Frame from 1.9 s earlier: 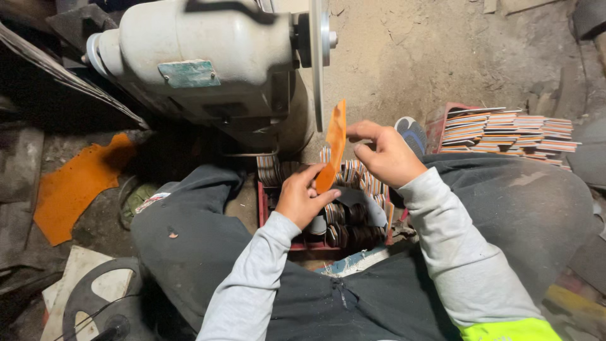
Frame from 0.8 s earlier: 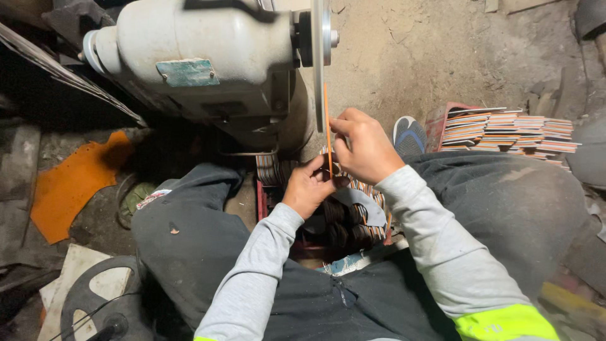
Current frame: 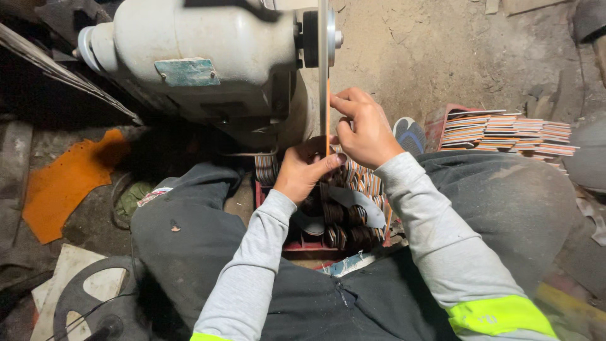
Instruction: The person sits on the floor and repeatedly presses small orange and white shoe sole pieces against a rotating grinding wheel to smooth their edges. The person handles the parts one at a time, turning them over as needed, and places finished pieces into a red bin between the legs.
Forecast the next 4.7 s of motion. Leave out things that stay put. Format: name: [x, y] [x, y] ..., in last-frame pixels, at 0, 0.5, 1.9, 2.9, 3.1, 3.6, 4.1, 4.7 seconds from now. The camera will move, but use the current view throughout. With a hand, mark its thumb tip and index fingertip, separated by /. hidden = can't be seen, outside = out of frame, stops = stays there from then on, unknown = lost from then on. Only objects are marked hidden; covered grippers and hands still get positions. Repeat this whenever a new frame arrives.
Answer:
orange curved sole piece: [329, 118] [340, 156] [338, 116] [324, 157] [319, 137] [312, 163] [316, 137] [328, 164]
left hand: [340, 158]/[337, 143] [350, 210]/[334, 187] [331, 168]/[336, 164] [338, 192]/[331, 170] [338, 169]/[340, 160] [334, 190]/[330, 168] [337, 155]/[336, 159] [326, 191]/[311, 167]
right hand: [346, 121]/[326, 96] [355, 177]/[337, 153] [354, 140]/[329, 114] [362, 157]/[342, 142] [350, 134]/[336, 118] [351, 164]/[333, 148] [354, 124]/[332, 101] [384, 149]/[366, 146]

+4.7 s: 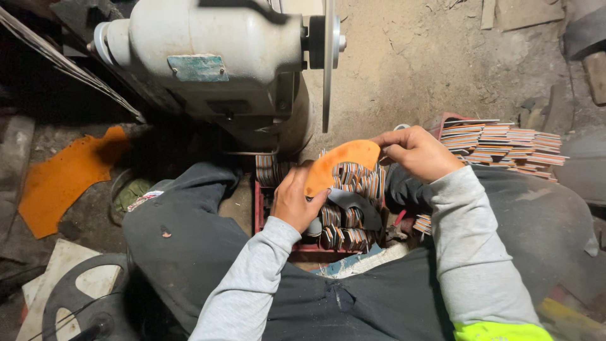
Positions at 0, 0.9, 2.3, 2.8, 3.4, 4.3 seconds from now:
orange curved sole piece: [341, 157] [339, 176] [365, 204] stops
white and gray curved sole piece: [313, 226] [313, 226] [332, 186] [332, 188] [342, 133] [334, 141]
left hand: [326, 191]/[312, 167] [312, 208]/[303, 176] [326, 212]/[319, 195] [314, 200]/[317, 196] [339, 176]/[336, 164] [331, 186]/[324, 159]
right hand: [385, 151]/[368, 148] [355, 196]/[354, 184] [330, 195]/[332, 185] [352, 188]/[355, 188] [344, 138]/[344, 118] [347, 147]/[333, 127]

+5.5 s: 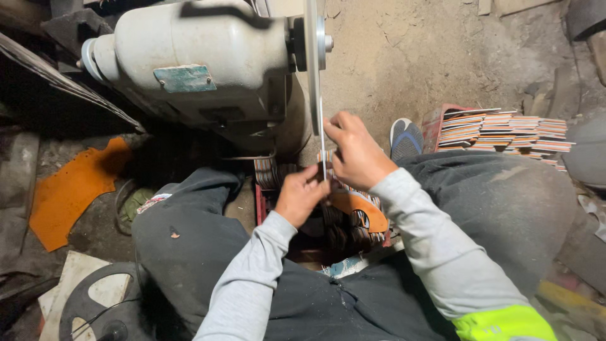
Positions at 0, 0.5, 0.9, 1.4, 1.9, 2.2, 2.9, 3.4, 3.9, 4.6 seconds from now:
white and gray curved sole piece: [323, 138] [322, 117] [321, 148] [324, 116] [325, 158] [340, 168] [330, 133] [324, 123] [331, 137] [332, 155]
left hand: [333, 182]/[336, 170] [330, 157]/[334, 156] [331, 191]/[333, 177] [329, 159]/[333, 151] [340, 203]/[336, 188] [378, 228]/[354, 213] [347, 179]/[337, 149] [341, 164]/[334, 148] [347, 181]/[336, 156] [344, 197]/[323, 161]
right hand: [338, 152]/[325, 124] [339, 130]/[320, 93] [336, 160]/[320, 128] [338, 135]/[323, 103] [343, 169]/[325, 143] [357, 196]/[345, 164] [344, 131]/[334, 118] [348, 132]/[327, 106] [347, 136]/[335, 124] [360, 156]/[342, 148]

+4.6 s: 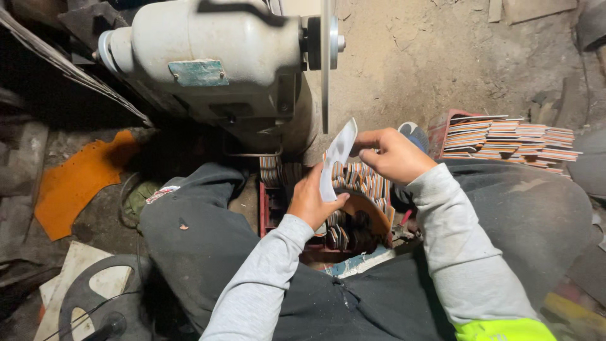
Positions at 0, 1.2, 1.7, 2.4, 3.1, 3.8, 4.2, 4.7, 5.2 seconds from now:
white and gray curved sole piece: hidden hidden [314, 139] [263, 182] hidden [316, 208] [370, 218] stops
white and gray curved sole piece: [312, 229] [312, 229] [312, 229] [312, 229] [312, 229] [312, 229] [312, 229] [314, 224] [330, 208]
left hand: [347, 197]/[327, 161] [342, 199]/[321, 161] [341, 170]/[335, 146] [343, 195]/[334, 164] [332, 205]/[309, 175] [331, 216]/[316, 199] [303, 214]/[304, 206] [303, 219]/[301, 220] [322, 210]/[317, 217]
right hand: [364, 156]/[346, 148] [362, 159]/[349, 153] [346, 125]/[330, 111] [344, 156]/[336, 138] [357, 189]/[346, 173] [362, 203]/[355, 193] [356, 205]/[359, 186] [349, 196]/[353, 180] [336, 214]/[332, 208]

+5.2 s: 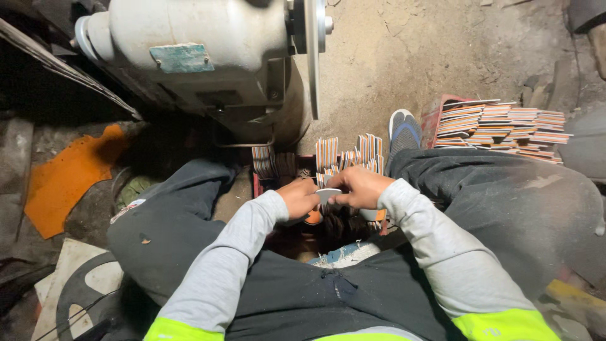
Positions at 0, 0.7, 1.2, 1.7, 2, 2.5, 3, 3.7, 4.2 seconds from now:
white and gray curved sole piece: [327, 196] [341, 186] [349, 181] [348, 178] [340, 148] [337, 140] [324, 102] [323, 151] [328, 112]
left hand: [319, 199]/[315, 207] [305, 180]/[301, 177] [317, 189]/[306, 184] [320, 191]/[310, 183] [353, 193]/[333, 155] [347, 180]/[338, 158] [331, 154]/[327, 130] [323, 200]/[319, 169] [331, 165]/[329, 136]
right hand: [333, 203]/[329, 197] [366, 189]/[361, 180] [375, 195]/[364, 181] [369, 191]/[363, 178] [345, 173]/[356, 165] [342, 156]/[347, 162] [337, 111]/[324, 78] [347, 156]/[323, 139] [340, 125]/[326, 96]

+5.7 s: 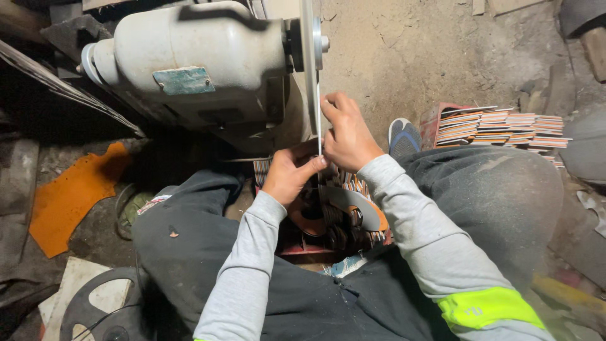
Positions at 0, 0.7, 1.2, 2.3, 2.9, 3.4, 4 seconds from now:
white and gray curved sole piece: [319, 118] [333, 174] [331, 142] [328, 147] [321, 142] [326, 138] [339, 163]
left hand: [325, 161]/[327, 147] [365, 215]/[351, 192] [341, 184]/[330, 156] [341, 188]/[328, 165] [332, 179]/[333, 165] [341, 177]/[334, 155] [325, 196]/[311, 165]
right hand: [335, 131]/[318, 100] [355, 180]/[347, 155] [342, 132]/[334, 123] [348, 150]/[333, 146] [343, 147]/[323, 125] [342, 141]/[331, 128] [382, 144]/[358, 139]

